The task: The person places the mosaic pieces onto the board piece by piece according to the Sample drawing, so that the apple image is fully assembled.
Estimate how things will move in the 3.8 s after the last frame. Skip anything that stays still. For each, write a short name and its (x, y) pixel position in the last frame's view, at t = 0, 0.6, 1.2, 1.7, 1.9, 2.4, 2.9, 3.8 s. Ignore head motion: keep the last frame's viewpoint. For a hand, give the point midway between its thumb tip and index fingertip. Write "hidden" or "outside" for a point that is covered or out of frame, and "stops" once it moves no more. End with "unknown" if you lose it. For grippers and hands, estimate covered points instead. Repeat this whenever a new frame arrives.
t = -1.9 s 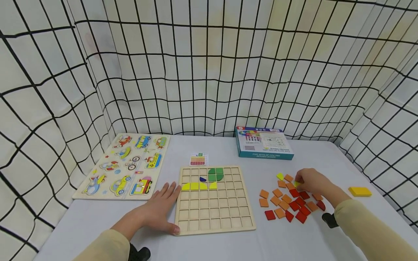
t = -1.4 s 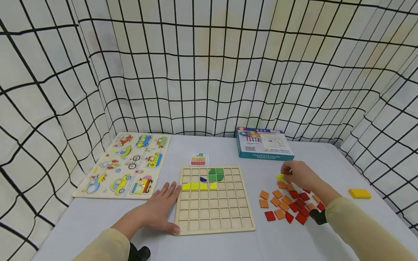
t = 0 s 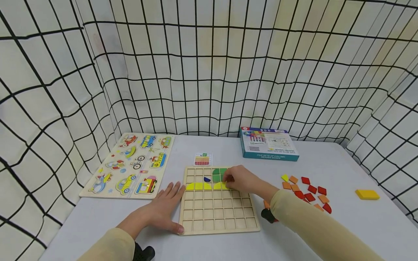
yellow quarter-circle tile: (285, 178) (285, 178) (282, 176) (257, 176) (244, 183) (233, 186) stops
right hand: (218, 184) (264, 171) (272, 177) (249, 175) (236, 179) (224, 182) (226, 183) (264, 183)

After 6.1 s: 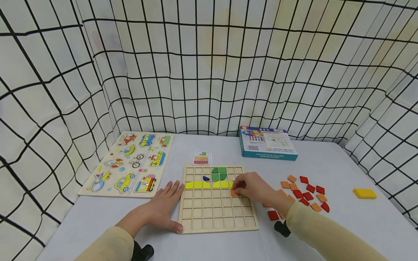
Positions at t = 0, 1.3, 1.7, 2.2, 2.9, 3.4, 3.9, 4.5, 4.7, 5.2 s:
orange square tile: (266, 205) (261, 198) (238, 198) (236, 201) stops
orange square tile: (285, 185) (285, 185) (285, 185) (285, 185) (285, 185) (285, 184) (284, 184) (253, 180) (234, 188) (226, 193)
right hand: (226, 189) (252, 197) (231, 195) (227, 197) (234, 192) (273, 182) (275, 185) (244, 181) (228, 184) (217, 189)

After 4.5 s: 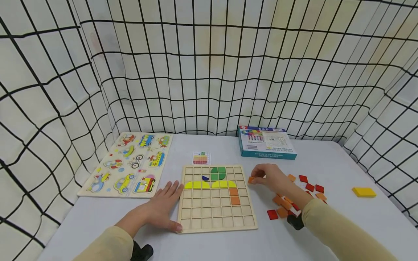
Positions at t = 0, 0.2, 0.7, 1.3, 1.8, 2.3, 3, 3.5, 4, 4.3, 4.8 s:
orange square tile: (251, 180) (233, 187) (225, 192) stops
orange square tile: (280, 192) (280, 192) (280, 192) (280, 192) (280, 192) (279, 193) (260, 185) (227, 200) stops
right hand: (244, 180) (227, 184) (216, 189) (216, 191) (249, 178) (269, 191) (250, 184) (218, 195) (217, 198) (217, 199) (257, 177)

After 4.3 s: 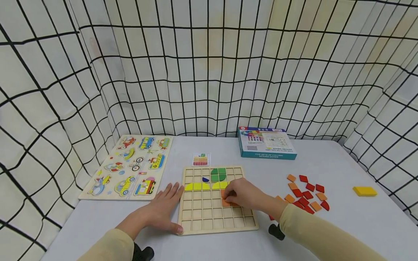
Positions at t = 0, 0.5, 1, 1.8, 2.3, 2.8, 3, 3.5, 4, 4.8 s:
orange square tile: (291, 178) (290, 178) (290, 178) (266, 175) (216, 190) (216, 194) stops
right hand: (217, 200) (257, 177) (281, 178) (256, 175) (209, 187) (207, 191) (206, 191) (212, 186) (264, 176) (278, 185)

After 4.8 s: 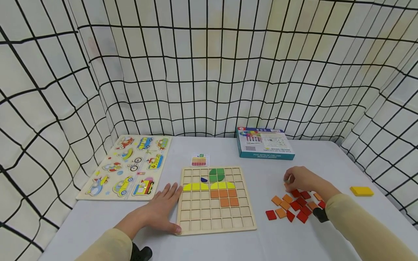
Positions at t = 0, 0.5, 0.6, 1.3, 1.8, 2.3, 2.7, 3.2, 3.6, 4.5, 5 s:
orange square tile: (288, 185) (274, 182) (266, 181) (215, 202) stops
right hand: (276, 185) (264, 183) (256, 182) (207, 198) (206, 200) (205, 203) (206, 204) (215, 193) (260, 179) (306, 194) (306, 196)

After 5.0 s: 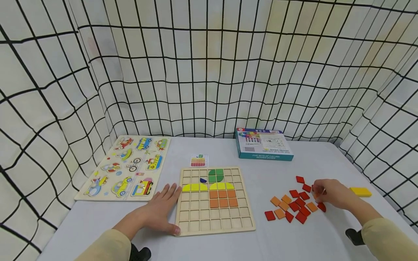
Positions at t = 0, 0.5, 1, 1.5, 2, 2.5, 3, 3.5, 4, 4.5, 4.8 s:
orange square tile: (317, 195) (276, 184) (219, 189) (205, 195) stops
right hand: (305, 196) (265, 184) (211, 186) (197, 191) (195, 193) (198, 192) (250, 181) (275, 198) (273, 196) stops

